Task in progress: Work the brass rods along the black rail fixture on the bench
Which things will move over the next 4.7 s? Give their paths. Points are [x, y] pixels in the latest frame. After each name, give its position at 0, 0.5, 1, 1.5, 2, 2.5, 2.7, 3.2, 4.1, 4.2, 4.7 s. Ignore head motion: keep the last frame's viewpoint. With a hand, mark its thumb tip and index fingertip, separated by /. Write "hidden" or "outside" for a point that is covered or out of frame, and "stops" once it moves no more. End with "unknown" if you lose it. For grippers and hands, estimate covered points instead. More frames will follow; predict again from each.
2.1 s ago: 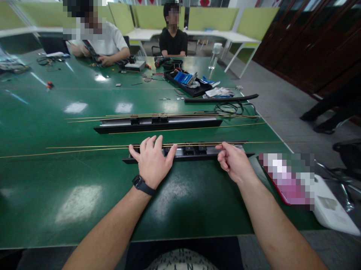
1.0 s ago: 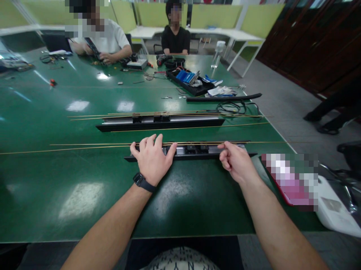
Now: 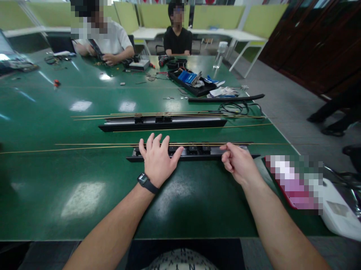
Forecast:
left hand: [180, 148]/[170, 138] [183, 152]/[181, 139] [190, 153]/[188, 140] [191, 152]/[189, 140] [190, 152]/[189, 141] [190, 152]/[189, 141] [190, 153]/[188, 140] [173, 141]/[163, 133] [175, 142]/[165, 134] [177, 144]/[167, 136] [179, 145]/[170, 137]

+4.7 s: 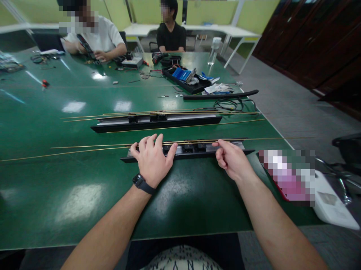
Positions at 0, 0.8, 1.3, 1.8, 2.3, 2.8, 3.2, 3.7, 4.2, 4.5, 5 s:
right hand: [217, 139]/[214, 144] [218, 139]/[214, 145] [217, 139]/[214, 144] [220, 138]/[216, 143] [219, 138]/[215, 143] [218, 138]/[215, 144] [215, 139]/[211, 145] [214, 139]/[212, 144] [210, 139]/[207, 145] stops

